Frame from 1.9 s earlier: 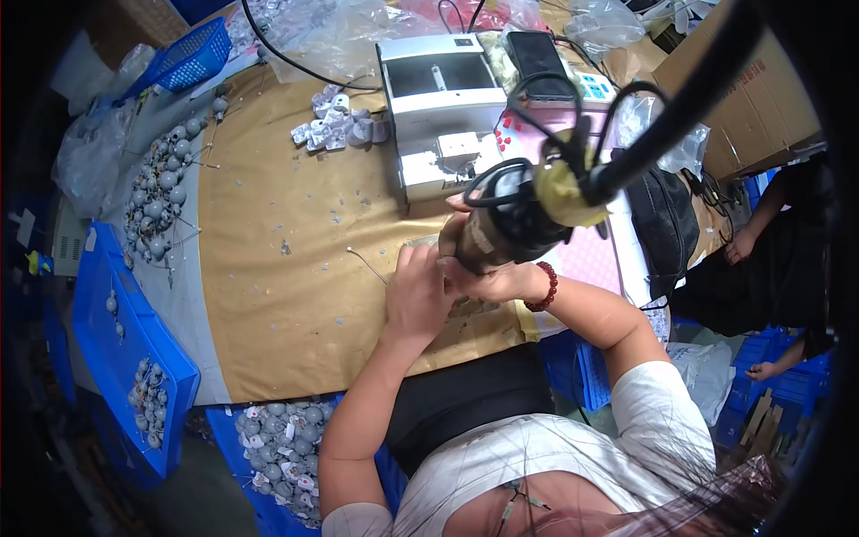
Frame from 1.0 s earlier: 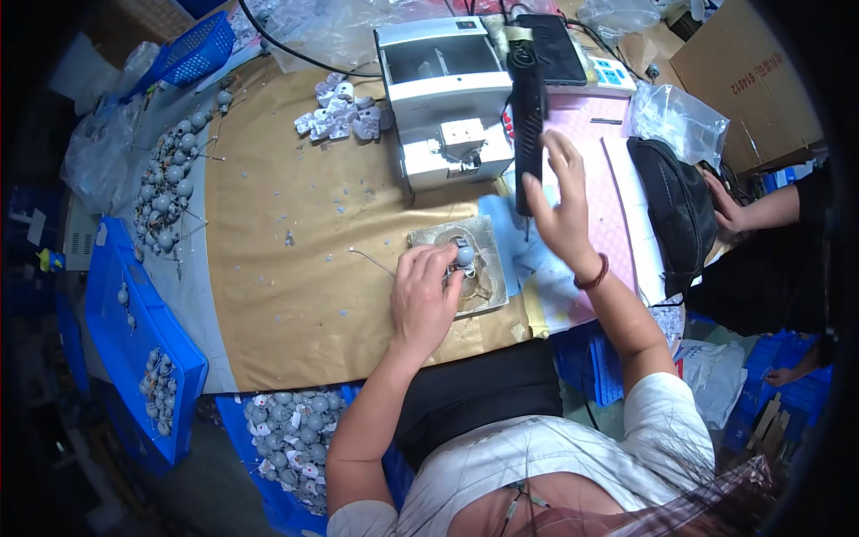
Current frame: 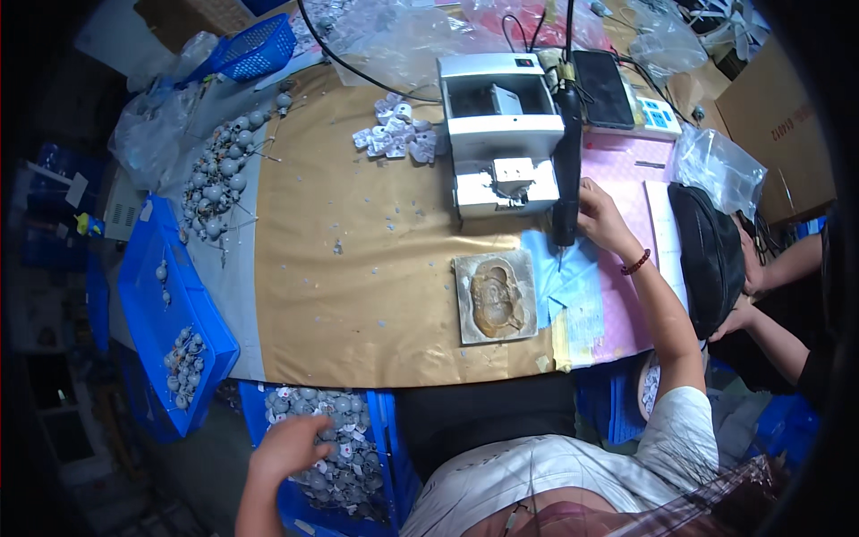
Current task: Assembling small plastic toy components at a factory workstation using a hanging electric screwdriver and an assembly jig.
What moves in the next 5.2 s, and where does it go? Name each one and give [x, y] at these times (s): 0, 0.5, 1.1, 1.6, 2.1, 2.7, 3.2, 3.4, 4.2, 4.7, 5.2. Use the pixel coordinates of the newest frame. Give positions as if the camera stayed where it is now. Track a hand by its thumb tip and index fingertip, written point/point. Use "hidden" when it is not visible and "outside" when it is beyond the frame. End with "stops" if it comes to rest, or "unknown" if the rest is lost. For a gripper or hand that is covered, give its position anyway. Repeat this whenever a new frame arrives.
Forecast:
white plastic toy shell: hidden [407, 155] [498, 295] [489, 291] [496, 292] [496, 292] [496, 292] [496, 292] [496, 292] [492, 288] [492, 284]
gray ball toy with strings: hidden hidden hidden hidden hidden hidden hidden hidden [491, 364] [480, 334] hidden
bunch of gray ball toys: [225, 168] [225, 168] [225, 168] [225, 168] [251, 196] [267, 241] [282, 231] stops
left hand: [326, 447]/[326, 429] [411, 176]/[411, 161] [498, 313]/[495, 292] [259, 198]/[231, 179] [274, 229]/[266, 219] [234, 221]/[214, 195] [255, 227]/[288, 198] [311, 203]/[422, 196] [500, 374]/[499, 341] [490, 345]/[485, 316] [477, 328]/[489, 292]
right hand: [568, 214]/[562, 199] [585, 219]/[569, 204] [528, 279]/[530, 270] [515, 308]/[505, 296] [545, 268]/[541, 240] [563, 265]/[555, 256] [530, 309]/[518, 303] [445, 335]/[412, 326] [525, 323]/[511, 313] [512, 312]/[497, 296] [513, 322]/[498, 299]

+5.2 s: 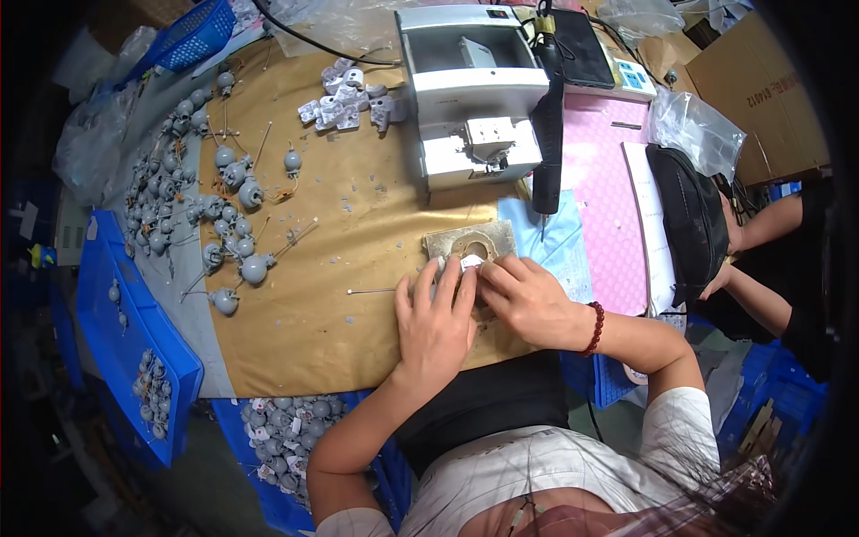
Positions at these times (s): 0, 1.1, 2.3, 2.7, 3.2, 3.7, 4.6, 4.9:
black electric screwdriver: [549, 132] [549, 132] [548, 131] [562, 67] [541, 132] [564, 159] [576, 118] [556, 120]
white plastic toy shell: [471, 263] [473, 266] [483, 270] [475, 273] [482, 268] [478, 268] [469, 268] [487, 281]
gray ball toy with strings: hidden [495, 258] [479, 251] [476, 255] [480, 254] [477, 253] [474, 250] [485, 259]
left hand: [458, 313]/[468, 272] [455, 303]/[473, 274] [475, 279]/[472, 255] [472, 276]/[469, 252] [476, 280]/[467, 250] [477, 276]/[470, 253] [471, 271]/[462, 243] [483, 283]/[472, 248]
right hand: [498, 302]/[479, 279] [500, 277]/[485, 242] [532, 139]/[547, 112] [477, 72]/[488, 79] [476, 201]/[491, 114] [474, 238]/[498, 144] [533, 150]/[550, 123] [559, 168]/[577, 130]

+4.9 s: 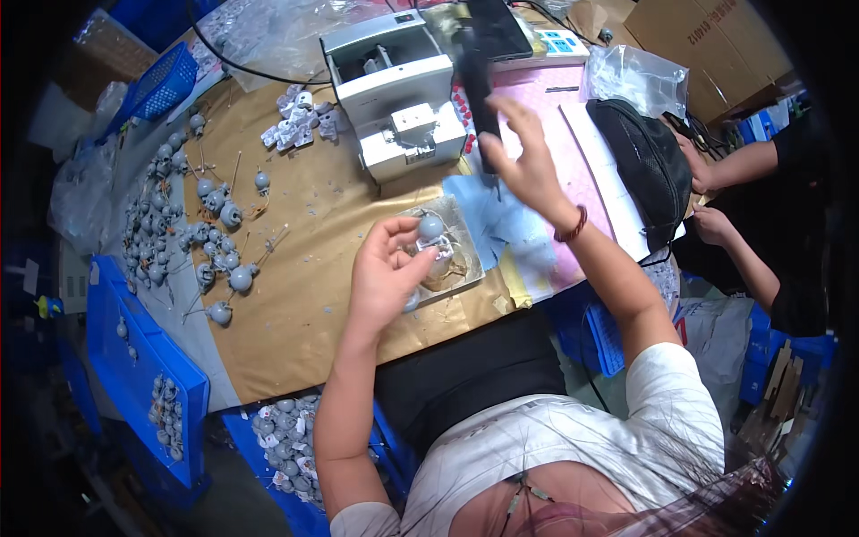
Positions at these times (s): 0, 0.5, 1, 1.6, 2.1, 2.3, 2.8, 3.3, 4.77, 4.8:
white plastic toy shell: [434, 247] [458, 263] [466, 271] [465, 278] [295, 408] hidden hidden hidden hidden hidden
gray ball toy with strings: [429, 228] [455, 243] [462, 251] [461, 256] [285, 396] hidden hidden hidden hidden hidden
white plastic toy shell: hidden hidden hidden hidden hidden hidden hidden [291, 130] [417, 239] [417, 239]
left hand: [431, 250]/[417, 221] [459, 268]/[450, 234] [465, 272]/[457, 237] [465, 278]/[457, 244] [285, 405]/[279, 389] [275, 450]/[269, 443] [263, 270]/[255, 259] [300, 142]/[289, 125] [284, 224]/[287, 228] [294, 227]/[299, 234]
right hand: [485, 137]/[491, 99] [448, 215]/[446, 209] [452, 189]/[452, 179] [453, 192]/[453, 183] [499, 119]/[491, 96] [488, 118]/[479, 98] [476, 107]/[472, 96] [474, 121]/[473, 111] [424, 225]/[408, 207] [417, 221]/[399, 202]

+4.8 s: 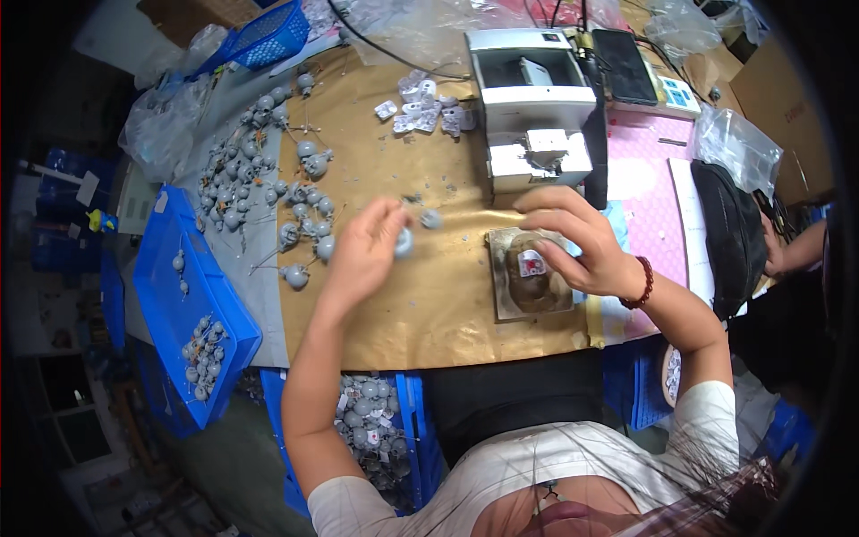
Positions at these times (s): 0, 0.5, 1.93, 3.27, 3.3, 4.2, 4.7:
gray ball toy with strings: [405, 238] [511, 296] hidden [574, 260] [575, 261] [557, 244] [538, 251]
left hand: [403, 217]/[405, 224] [500, 270]/[511, 290] [513, 304]/[517, 274] [526, 282]/[528, 267] [528, 282]/[527, 269] [527, 296]/[528, 287] [526, 297]/[522, 295]
right hand: [535, 246]/[525, 224] [538, 254]/[516, 262] [546, 290]/[536, 271] [576, 276]/[571, 251] [576, 274]/[571, 250] [560, 252]/[550, 235] [539, 263]/[546, 249]

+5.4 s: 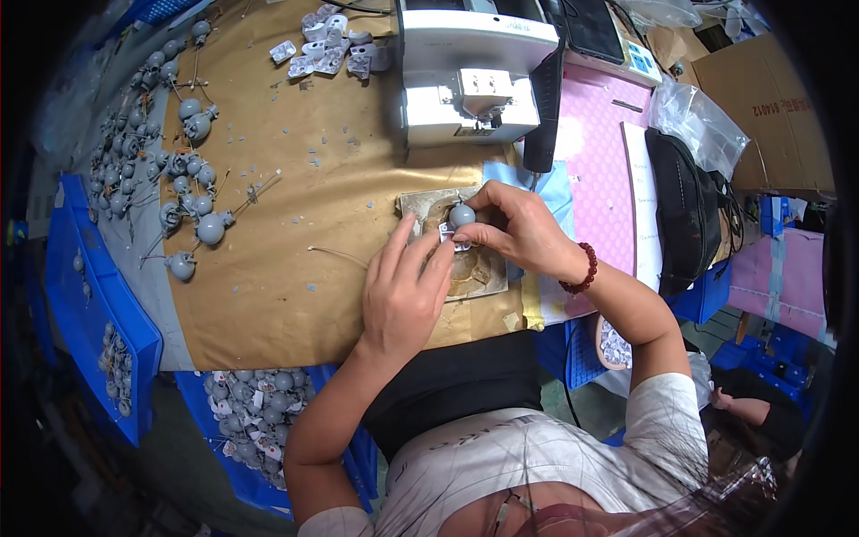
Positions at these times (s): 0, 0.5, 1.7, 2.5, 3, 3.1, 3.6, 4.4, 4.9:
black electric screwdriver: [546, 97] [546, 97] [546, 97] [546, 97] [546, 97] [546, 97] [686, 58] [570, 98] [589, 127]
left hand: [442, 269]/[447, 243] [439, 265]/[445, 241] [442, 270]/[444, 251] [437, 275]/[447, 249] [452, 252]/[454, 216] [452, 250]/[453, 216] [452, 251]/[450, 218] [450, 250]/[449, 217] [451, 247]/[448, 224]
right hand: [458, 239]/[474, 213] [460, 236]/[472, 212] [459, 240]/[471, 209] [452, 236]/[469, 215] [469, 222]/[478, 157] [539, 122]/[588, 81] [586, 44]/[600, 41] [448, 189]/[480, 105] [448, 214]/[472, 169]

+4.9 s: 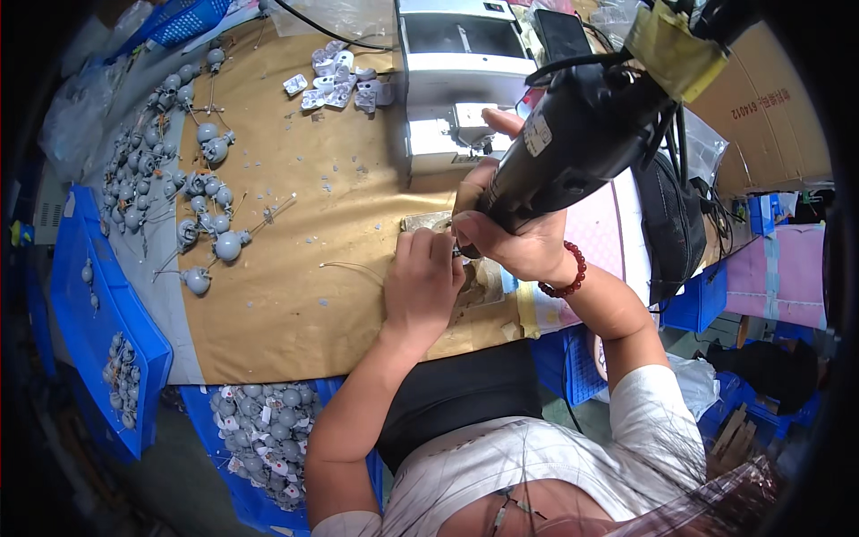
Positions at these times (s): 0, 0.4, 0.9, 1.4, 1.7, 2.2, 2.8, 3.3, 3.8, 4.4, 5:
black electric screwdriver: [564, 148] [575, 200] [558, 223] [551, 123] [529, 113] stops
white plastic toy shell: [295, 85] [295, 85] [295, 85] [295, 85] [295, 85] [295, 85] [295, 85] [295, 85] [301, 87] [439, 257] [454, 261]
left hand: [451, 262]/[449, 241] [453, 263]/[451, 242] [451, 258]/[450, 242] [454, 267]/[452, 241] [456, 268]/[454, 246] [448, 267]/[443, 240] [237, 471]/[224, 458] [231, 306]/[221, 292] [311, 112]/[315, 97] [430, 286]/[425, 263] [416, 262]/[405, 223]
right hand: [449, 226]/[468, 188] [451, 251]/[480, 155] [450, 258]/[466, 197] [532, 157]/[552, 122] [476, 238]/[475, 222] [469, 212]/[471, 201] [529, 109]/[528, 93] [517, 101]/[516, 87] [530, 111]/[530, 100] [597, 142]/[587, 127] [467, 271]/[464, 259]

